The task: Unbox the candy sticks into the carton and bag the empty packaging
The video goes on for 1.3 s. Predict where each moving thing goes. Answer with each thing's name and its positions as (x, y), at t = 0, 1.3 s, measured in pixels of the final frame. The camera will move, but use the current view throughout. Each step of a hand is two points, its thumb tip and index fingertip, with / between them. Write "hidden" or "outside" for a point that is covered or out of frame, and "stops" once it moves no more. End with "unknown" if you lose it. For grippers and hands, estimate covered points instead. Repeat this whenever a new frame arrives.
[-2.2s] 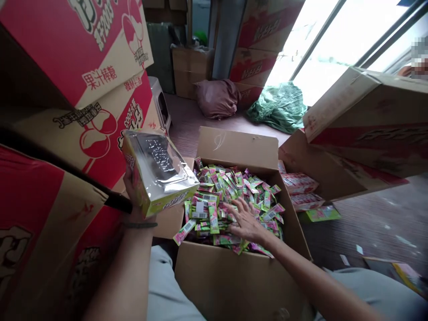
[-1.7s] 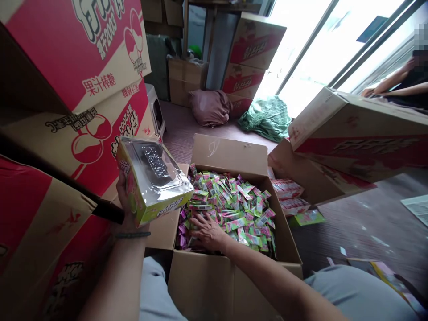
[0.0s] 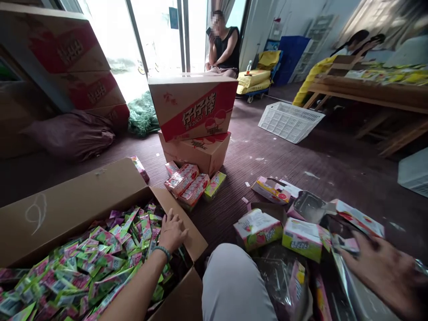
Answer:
right hand: (337, 241)/(342, 229) (217, 193)/(224, 190)

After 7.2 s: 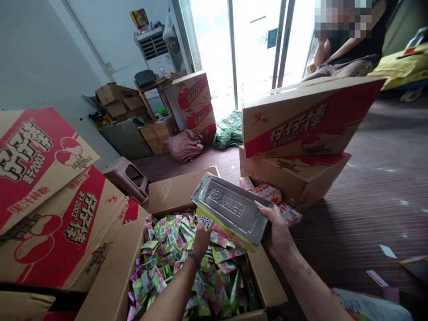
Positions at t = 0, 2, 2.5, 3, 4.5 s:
green candy box with clear tray: (231, 211) (271, 188) (406, 269) outside hidden
red candy box with clear tray: (265, 193) (265, 193) (265, 193) (265, 193) (215, 239)
left hand: (219, 225)/(218, 223) (204, 250)/(201, 240) (231, 288)/(228, 258) (208, 258)/(204, 240) (174, 236)/(191, 234)
right hand: (259, 204)/(261, 199) (306, 204)/(307, 195) unknown

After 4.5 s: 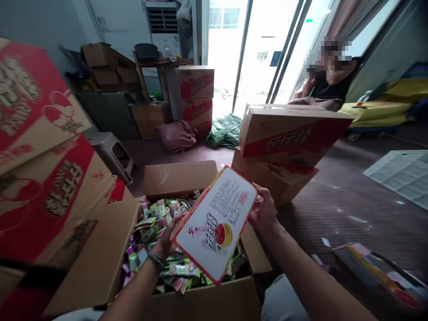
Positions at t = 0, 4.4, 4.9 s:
red candy box with clear tray: (215, 223) hidden (224, 197)
right hand: (255, 187)/(250, 186) (213, 218)/(211, 217) (239, 204)/(245, 187)

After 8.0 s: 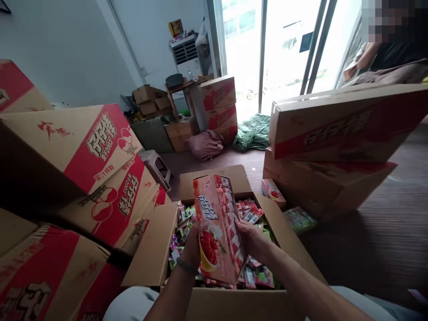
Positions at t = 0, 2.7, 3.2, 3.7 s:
red candy box with clear tray: (219, 228) (211, 211) (227, 184) (236, 190)
right hand: (233, 219)/(227, 222) (239, 203)/(243, 210) unknown

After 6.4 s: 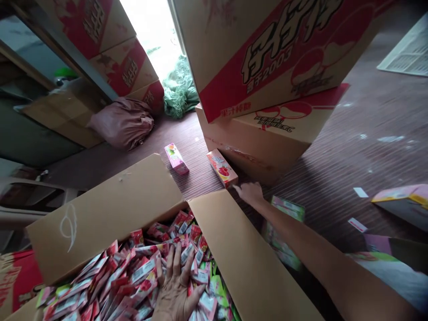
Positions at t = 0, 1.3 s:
red candy box with clear tray: (222, 168) (257, 187)

